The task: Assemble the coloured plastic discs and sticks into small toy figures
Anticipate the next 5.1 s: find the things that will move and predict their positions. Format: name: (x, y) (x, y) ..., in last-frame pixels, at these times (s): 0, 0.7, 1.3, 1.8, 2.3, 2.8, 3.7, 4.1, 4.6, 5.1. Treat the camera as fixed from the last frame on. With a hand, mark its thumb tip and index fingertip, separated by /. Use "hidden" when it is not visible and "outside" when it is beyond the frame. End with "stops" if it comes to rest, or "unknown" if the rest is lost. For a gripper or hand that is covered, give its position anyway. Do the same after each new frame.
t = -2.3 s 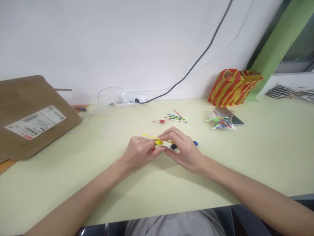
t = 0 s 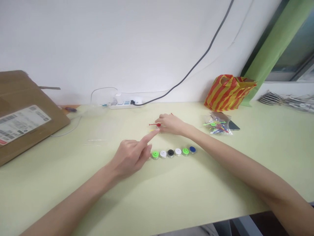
blue plastic disc: (192, 150) (192, 150) (192, 150) (192, 150) (192, 150) (192, 150) (159, 139) (144, 134) (147, 134) (147, 134)
left hand: (148, 145)/(159, 132) (146, 141)/(156, 128) (147, 141)/(155, 127) (144, 142)/(154, 138) (147, 144)/(156, 143) (147, 145)/(156, 144) (147, 138)/(141, 126) (147, 137)/(148, 132) (148, 138)/(147, 133) (147, 138)/(146, 139)
right hand: (159, 129)/(157, 126) (159, 129)/(157, 126) (157, 130)/(155, 126) (181, 121)/(178, 119) (182, 117)/(180, 118) (188, 137)/(184, 131) (140, 140)/(156, 136) (162, 114)/(160, 113) (171, 119)/(170, 118) (167, 112)/(166, 114)

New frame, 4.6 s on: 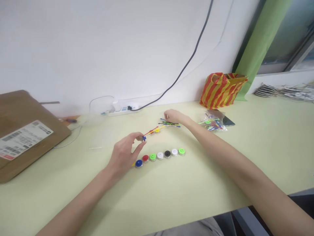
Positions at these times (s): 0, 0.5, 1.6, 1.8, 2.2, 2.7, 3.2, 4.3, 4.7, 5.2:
blue plastic disc: (143, 138) (142, 139) (133, 136) (133, 137) (133, 139) (133, 139) (133, 140) (140, 131) (161, 139) (154, 132)
blue plastic stick: hidden (159, 113) (133, 136) (132, 137) (132, 136) (134, 137) (132, 138) (138, 129) (160, 138) (153, 130)
left hand: (143, 142)/(142, 138) (142, 142)/(142, 144) (135, 141)/(133, 141) (135, 141)/(134, 141) (136, 142)/(133, 143) (136, 143)/(134, 144) (136, 143)/(134, 144) (139, 138)/(135, 132) (131, 137)/(134, 130) (131, 138)/(137, 139)
right hand: (168, 121)/(166, 120) (163, 115)/(162, 117) (138, 140)/(140, 135) (135, 138)/(138, 135) (135, 138)/(138, 135) (136, 139)/(140, 137) (135, 141)/(139, 136) (144, 130)/(150, 131) (163, 140)/(164, 137) (157, 130)/(153, 132)

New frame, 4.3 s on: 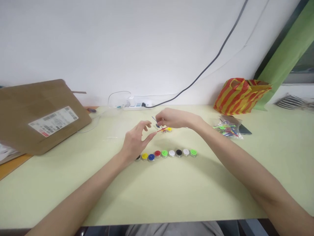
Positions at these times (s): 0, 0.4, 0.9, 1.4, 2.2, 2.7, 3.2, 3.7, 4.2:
blue plastic disc: (158, 125) (175, 137) (167, 129) (161, 127) stops
blue plastic stick: (158, 123) (175, 135) (167, 127) (161, 126) stops
green plastic disc: (193, 153) (193, 153) (193, 153) (193, 153) (193, 153) (193, 153) (196, 149) (147, 124) (157, 133)
left hand: (155, 133)/(151, 126) (147, 130)/(151, 124) (147, 131)/(153, 133) (147, 131)/(152, 134) (150, 132)/(154, 135) (151, 134)/(155, 137) (154, 137)/(159, 141) (149, 128)/(145, 125) (158, 136)/(155, 138)
right hand: (159, 125)/(165, 127) (175, 138)/(176, 135) (170, 127)/(166, 129) (166, 129)/(167, 132) (185, 119)/(187, 117) (183, 124)/(183, 123) (201, 153)/(199, 152) (145, 131)/(148, 123) (182, 121)/(180, 119)

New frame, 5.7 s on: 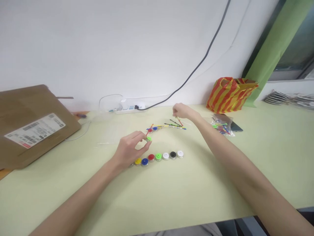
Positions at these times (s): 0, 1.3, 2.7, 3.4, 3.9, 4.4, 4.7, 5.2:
green plastic disc: (149, 139) (143, 136) (139, 135) (143, 132) (159, 135) (156, 133) stops
green plastic stick: (176, 118) (141, 130) (140, 134) (142, 130) (158, 134) (156, 132) stops
left hand: (149, 141)/(146, 143) (141, 136)/(144, 137) (136, 136)/(139, 139) (146, 138)/(143, 134) (145, 136)/(145, 136) (143, 138)/(141, 142) (145, 139)/(143, 144) (147, 141)/(153, 138)
right hand: (175, 117)/(175, 116) (146, 142)/(149, 132) (141, 143)/(145, 133) (144, 133)/(146, 132) (163, 135)/(162, 134) (159, 129)/(159, 130) (165, 142)/(164, 142) (184, 152)/(186, 155)

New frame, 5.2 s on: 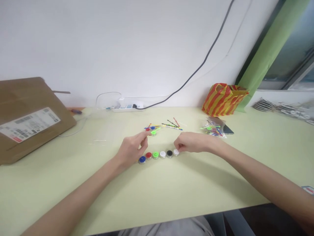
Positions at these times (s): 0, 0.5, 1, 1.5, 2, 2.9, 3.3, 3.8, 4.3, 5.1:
white plastic disc: (176, 152) (178, 158) (168, 172) (141, 186) (139, 132) (150, 138) (146, 131) (144, 130) (147, 133) (144, 132)
white plastic stick: hidden hidden hidden hidden hidden hidden (155, 116) (143, 125) (147, 131) (141, 130)
left hand: (145, 140)/(151, 137) (144, 142)/(152, 139) (145, 143)/(153, 140) (129, 125)/(137, 126) (137, 127)/(139, 137) (150, 140)/(149, 141) (148, 134)/(145, 133) (147, 132)/(144, 130) (148, 136)/(146, 134) (146, 135)/(143, 133)
right hand: (180, 151)/(181, 154) (183, 158)/(181, 161) (171, 175)/(179, 179) (142, 195)/(153, 188) (141, 136)/(149, 136) (172, 129)/(170, 128) (159, 121)/(159, 120) (145, 130)/(146, 128) (147, 134)/(147, 132) (144, 134)/(139, 129)

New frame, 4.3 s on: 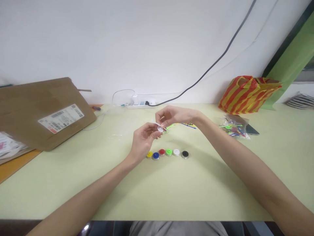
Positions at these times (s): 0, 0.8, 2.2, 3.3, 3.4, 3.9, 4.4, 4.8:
white plastic disc: (160, 129) (157, 128) (171, 132) stops
white plastic stick: (161, 127) (154, 126) (170, 131) stops
black plastic disc: (185, 154) (185, 154) (185, 154) (177, 137) (164, 123) (157, 125) stops
left hand: (163, 132)/(160, 130) (160, 130)/(157, 129) (153, 130)/(159, 125) (155, 129)/(160, 126) (152, 125)/(158, 122) (159, 129)/(156, 122) (161, 130)/(157, 122) (162, 130)/(158, 129)
right hand: (162, 130)/(162, 128) (159, 130)/(154, 125) (175, 125)/(172, 123) (183, 141)/(186, 139) (170, 128)/(174, 127) (168, 119)/(165, 122) (191, 116)/(189, 116) (192, 118)/(191, 117)

